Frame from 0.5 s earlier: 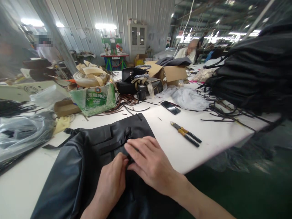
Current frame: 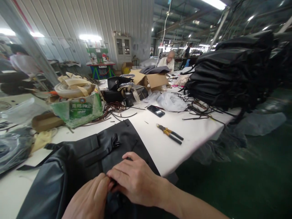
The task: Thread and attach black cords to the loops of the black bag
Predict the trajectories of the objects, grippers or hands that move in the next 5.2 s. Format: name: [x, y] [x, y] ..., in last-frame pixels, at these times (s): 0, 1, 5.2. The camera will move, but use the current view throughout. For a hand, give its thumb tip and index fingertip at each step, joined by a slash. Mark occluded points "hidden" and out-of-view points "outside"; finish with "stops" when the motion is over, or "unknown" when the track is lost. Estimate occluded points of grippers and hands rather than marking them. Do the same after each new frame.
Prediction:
thin black cord: [112, 181] [111, 162] [111, 162]
left hand: [106, 185]/[109, 195] [85, 179]/[81, 193] unknown
right hand: [111, 186]/[108, 174] [128, 164]/[127, 139] unknown

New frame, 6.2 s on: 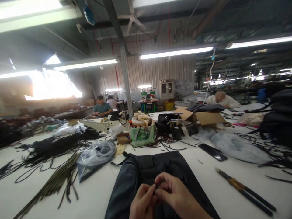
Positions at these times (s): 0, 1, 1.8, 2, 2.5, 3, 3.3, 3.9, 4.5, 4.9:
thin black cord: hidden [169, 183] [161, 186] [160, 187] [164, 180] [165, 182] [165, 183] [165, 185] stops
right hand: [154, 192]/[155, 187] [187, 170]/[182, 169] [166, 195]/[168, 196] [164, 192]/[165, 194] [169, 178]/[164, 177] [167, 181]/[164, 182] [167, 182]/[164, 184] [166, 184]/[164, 185] [166, 187]/[163, 188] [167, 187]/[162, 187]

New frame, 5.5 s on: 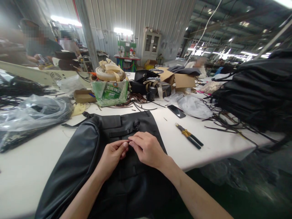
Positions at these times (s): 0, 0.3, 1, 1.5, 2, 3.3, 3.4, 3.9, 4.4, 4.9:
thin black cord: [129, 142] [138, 141] [140, 141] [131, 142] [132, 143] [129, 143] stops
small metal pin: [165, 119] [165, 118] [163, 117] [131, 141] [131, 142] hidden hidden [128, 141] [129, 142] hidden
left hand: [130, 142]/[131, 144] [130, 143]/[131, 143] [130, 142]/[131, 143] [130, 143]/[131, 144] [131, 143]/[130, 146] [131, 143]/[131, 145] [131, 143]/[131, 144] [129, 142]/[129, 141] stops
right hand: [131, 143]/[128, 141] [161, 114]/[159, 112] [165, 117]/[164, 118] [137, 139]/[133, 141] [137, 140]/[134, 144] [133, 144]/[131, 149] [133, 144]/[131, 148] [133, 143]/[128, 144] [134, 142]/[130, 143] [133, 141]/[130, 141]

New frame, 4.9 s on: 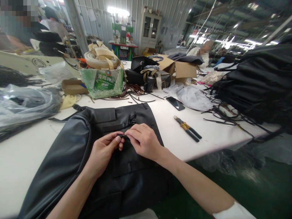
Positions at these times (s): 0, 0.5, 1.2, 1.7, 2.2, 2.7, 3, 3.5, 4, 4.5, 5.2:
thin black cord: [124, 136] [124, 137] [124, 138] [126, 138] [124, 140] [125, 140] [125, 141] [125, 139] [125, 140] [126, 141] [131, 142]
left hand: [122, 138]/[123, 134] [122, 138]/[124, 135] [126, 139]/[126, 138] [126, 141]/[126, 137] [126, 141]/[127, 141] [127, 143]/[126, 140] [128, 142]/[126, 144] [122, 141]/[123, 136] [119, 144]/[126, 139] [120, 146]/[125, 144] [120, 147]/[121, 154]
right hand: [129, 136]/[125, 136] [129, 136]/[125, 138] [128, 137]/[124, 139] [134, 137]/[126, 139] [129, 139]/[125, 142] [130, 139]/[126, 141] [130, 140]/[126, 143] [131, 138]/[127, 141] [132, 139]/[126, 141] [132, 139]/[127, 142] [165, 114]/[162, 115]

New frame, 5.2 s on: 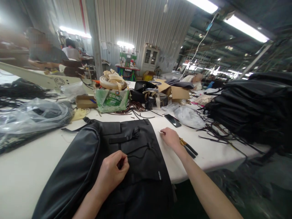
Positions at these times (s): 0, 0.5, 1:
thin black cord: [136, 153] [127, 156] [133, 152]
left hand: [126, 158]/[126, 164] [124, 158]/[125, 165] [122, 153]/[125, 144]
right hand: [164, 130]/[162, 131] [132, 156]/[126, 157] [143, 152]/[137, 151]

